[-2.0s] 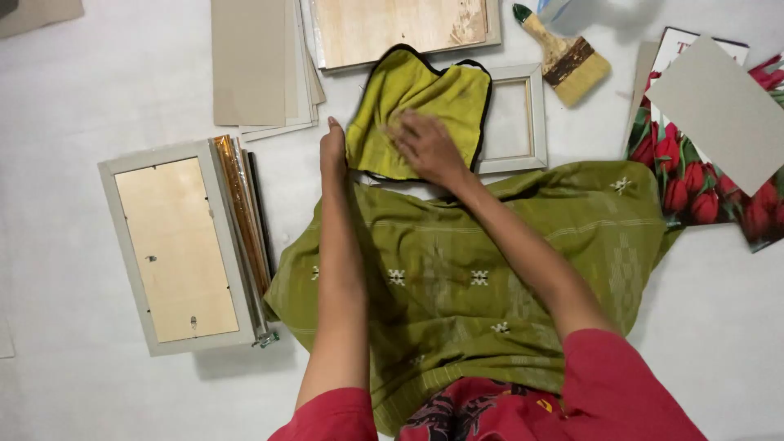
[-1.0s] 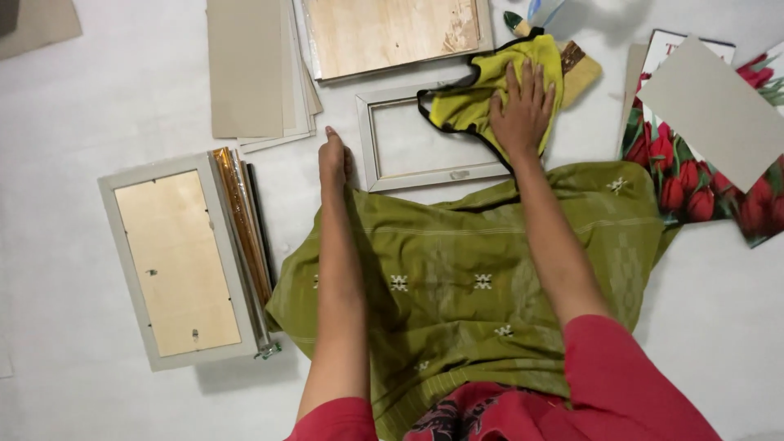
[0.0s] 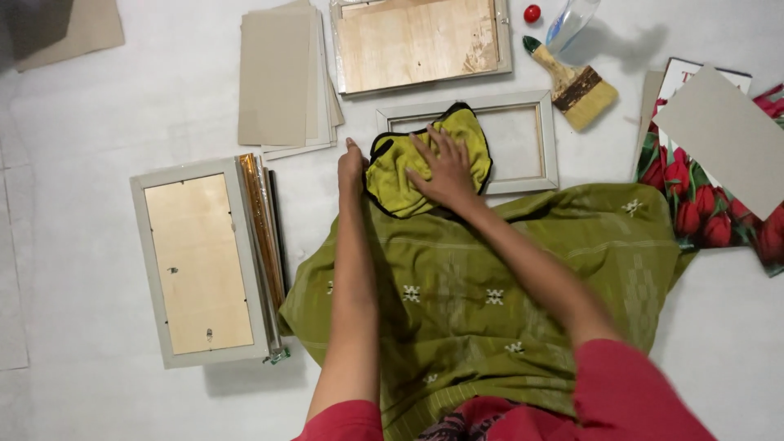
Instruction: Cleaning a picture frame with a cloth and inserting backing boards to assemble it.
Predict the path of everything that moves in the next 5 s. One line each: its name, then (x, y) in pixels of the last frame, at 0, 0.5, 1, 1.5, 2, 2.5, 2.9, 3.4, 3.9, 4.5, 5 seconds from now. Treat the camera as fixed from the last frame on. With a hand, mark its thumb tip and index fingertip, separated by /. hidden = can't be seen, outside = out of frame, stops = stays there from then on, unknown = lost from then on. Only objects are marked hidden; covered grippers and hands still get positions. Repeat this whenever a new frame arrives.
yellow cloth with black trim: (426, 162) (460, 152) (471, 160) (486, 153) (446, 130) (515, 133) (444, 139) (442, 141) (475, 135) (416, 144) (409, 137)
left hand: (345, 141)/(369, 162) (347, 137)/(368, 160) (344, 139)/(366, 159) (340, 132)/(361, 152) (345, 129)/(362, 154) (344, 137)/(366, 156) (347, 137)/(368, 159) (343, 137)/(364, 157) (344, 128)/(362, 154) (354, 121)/(363, 145) (355, 127)/(360, 148)
right hand: (407, 169)/(409, 133) (446, 155)/(455, 130) (442, 175)/(433, 147) (474, 152)/(469, 126) (432, 119)/(452, 88) (509, 117)/(523, 101) (431, 136)/(436, 108) (433, 143)/(428, 120) (455, 138)/(460, 104) (396, 160)/(389, 129) (392, 140)/(378, 115)

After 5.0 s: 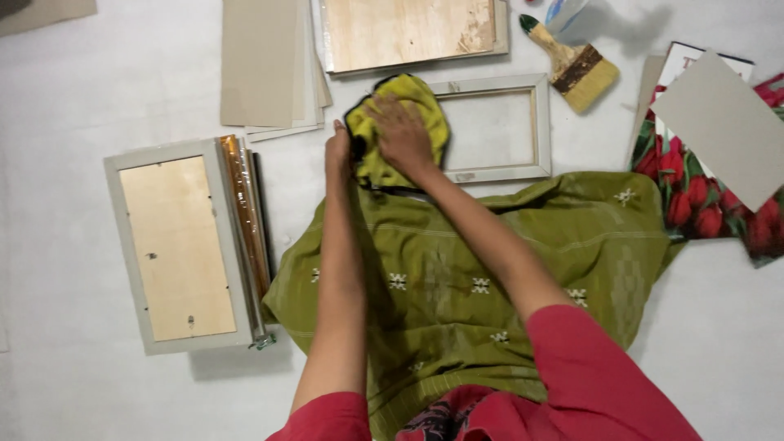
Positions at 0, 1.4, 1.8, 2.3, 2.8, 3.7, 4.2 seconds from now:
yellow cloth with black trim: (397, 132) (511, 116) (452, 149) (457, 152) (438, 125) (557, 165) (666, 149)
left hand: (340, 121)/(345, 142) (320, 124)/(344, 146) (321, 126)/(344, 147) (321, 130)/(345, 152) (330, 133)/(353, 153) (321, 128)/(344, 150) (324, 126)/(343, 152)
right hand: (379, 135)/(363, 109) (508, 120)/(510, 97) (435, 174)/(419, 140) (444, 165)/(434, 136) (416, 128)/(421, 93) (576, 156)/(569, 140) (605, 148)/(627, 121)

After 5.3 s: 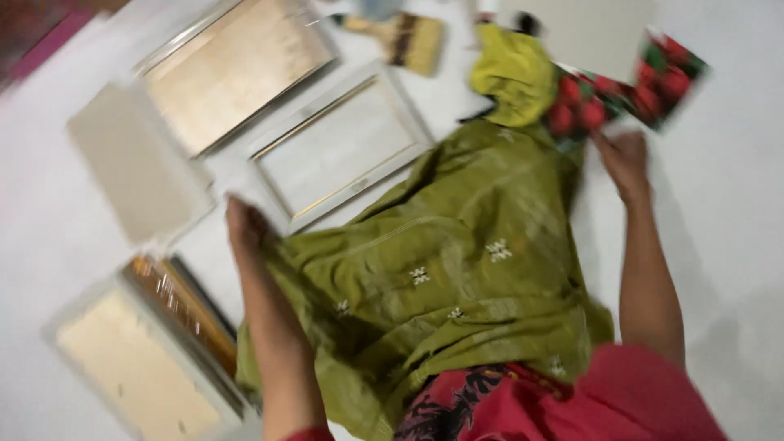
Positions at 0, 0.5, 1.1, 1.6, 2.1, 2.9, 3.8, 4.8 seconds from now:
beige cardboard sheet: (126, 165) (126, 165) (161, 166) (154, 168) (146, 164) (138, 164) (178, 162) (87, 156)
left hand: (222, 192)/(240, 213) (227, 191)/(240, 208) (242, 171)/(201, 162) (196, 178)/(194, 172) (159, 180)/(164, 175) (148, 185)/(155, 180) (244, 153)/(228, 144) (84, 167)/(76, 169)
right hand: (595, 134)/(615, 165) (600, 144)/(601, 146) (275, 188)/(279, 183) (243, 159)/(249, 158) (194, 157)/(204, 152) (230, 143)/(236, 137) (214, 136)/(229, 162) (231, 118)/(239, 117)

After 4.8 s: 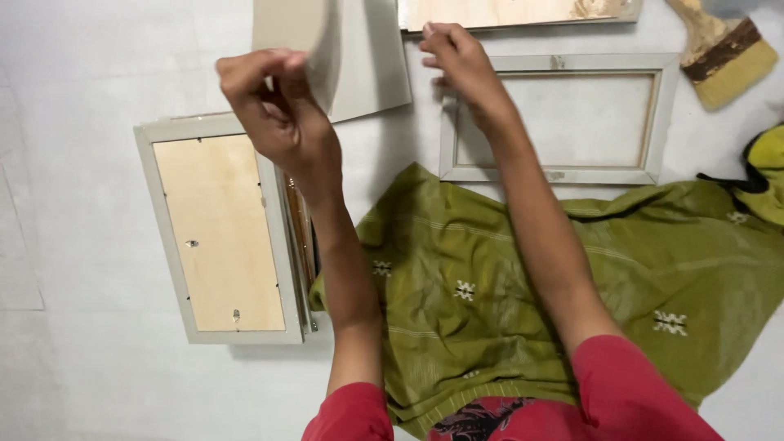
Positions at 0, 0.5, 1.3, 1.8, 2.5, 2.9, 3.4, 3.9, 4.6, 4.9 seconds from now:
beige cardboard sheet: (316, 49) (563, 125) (624, 115) (566, 100) (486, 110) (490, 104) (488, 94) (495, 90) (494, 113) (494, 113)
left hand: (290, 53)/(285, 55) (435, 163)/(435, 164) (406, 156)/(407, 147) (328, 115)/(326, 142) (327, 120)/(332, 143) (326, 118)/(332, 139) (327, 113)/(332, 132) (323, 110)/(331, 133) (323, 121)/(335, 144) (325, 122)/(335, 146)
right hand: (431, 35)/(424, 30) (667, 117)/(594, 115) (735, 120)/(739, 101) (654, 93)/(677, 66) (468, 148)/(472, 108) (473, 120)/(474, 85) (472, 136)/(468, 106) (522, 133)/(527, 103) outside/(468, 16) (482, 0)/(471, 9)

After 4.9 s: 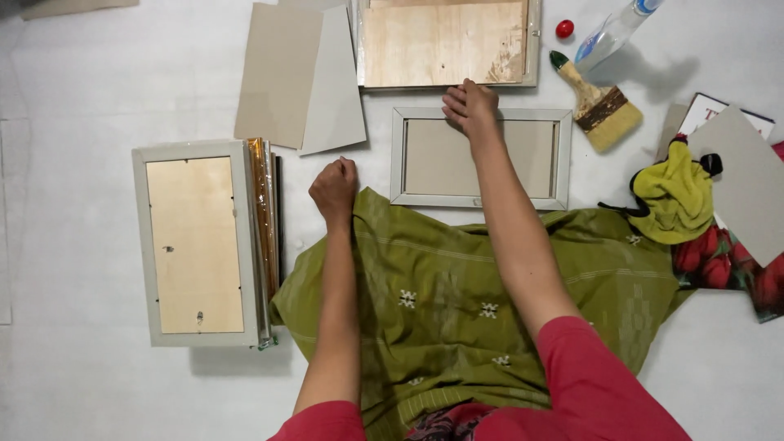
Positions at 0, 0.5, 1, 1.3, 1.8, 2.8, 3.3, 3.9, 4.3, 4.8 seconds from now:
plywood backing board: (442, 44) (443, 45) (441, 42) (445, 40) (436, 26) (502, 183) (531, 253) (502, 192) (497, 155) (479, 147)
left hand: (339, 160)/(345, 181) (340, 160)/(345, 180) (340, 161)/(346, 179) (342, 158)/(348, 181) (368, 38)/(343, 52) (381, 169)/(375, 139) (364, 218)/(365, 185) (398, 181)/(397, 168) (395, 157)/(413, 147) (385, 159)/(362, 141)
right hand: (467, 80)/(459, 86) (430, 74)/(428, 82) (424, 71)/(419, 58) (499, 46)/(509, 24) (502, 32)/(512, 42) (603, 184)/(614, 139) (662, 261)/(663, 201) (593, 180)/(592, 174) (570, 160)/(571, 137) (549, 150)/(556, 128)

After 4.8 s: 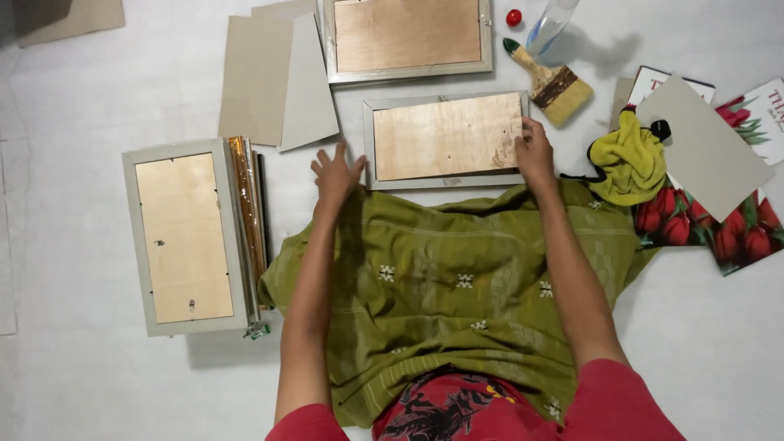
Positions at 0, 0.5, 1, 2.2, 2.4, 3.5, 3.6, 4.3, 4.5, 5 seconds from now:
gray picture frame: (448, 140) (448, 140) (448, 140) (469, 139) (460, 132) (163, 245) (158, 247) (176, 277) stops
plywood backing board: (448, 137) (449, 139) (450, 140) (468, 140) (458, 134) (156, 249) (153, 250) (175, 277) stops
gray picture frame with wooden back: (407, 32) (407, 32) (407, 32) (407, 32) (407, 32) (407, 32) (407, 32) (407, 32) (407, 32) (412, 70)
left hand: (366, 157)/(344, 143) (418, 160)/(399, 127) (435, 166)/(418, 134) (413, 139)/(376, 133) (392, 150)/(377, 139) (179, 323)/(186, 343) (175, 325)/(177, 347) (373, 141)/(343, 129) (349, 119)/(323, 112) (337, 105)/(330, 111)
right hand: (518, 139)/(523, 119) (485, 155)/(503, 130) (465, 148)/(480, 121) (528, 135)/(542, 131) (533, 132)/(549, 118) (178, 164)/(161, 143) (180, 171)/(160, 147) (495, 100)/(508, 90) (495, 96)/(496, 93) (486, 90)/(486, 96)

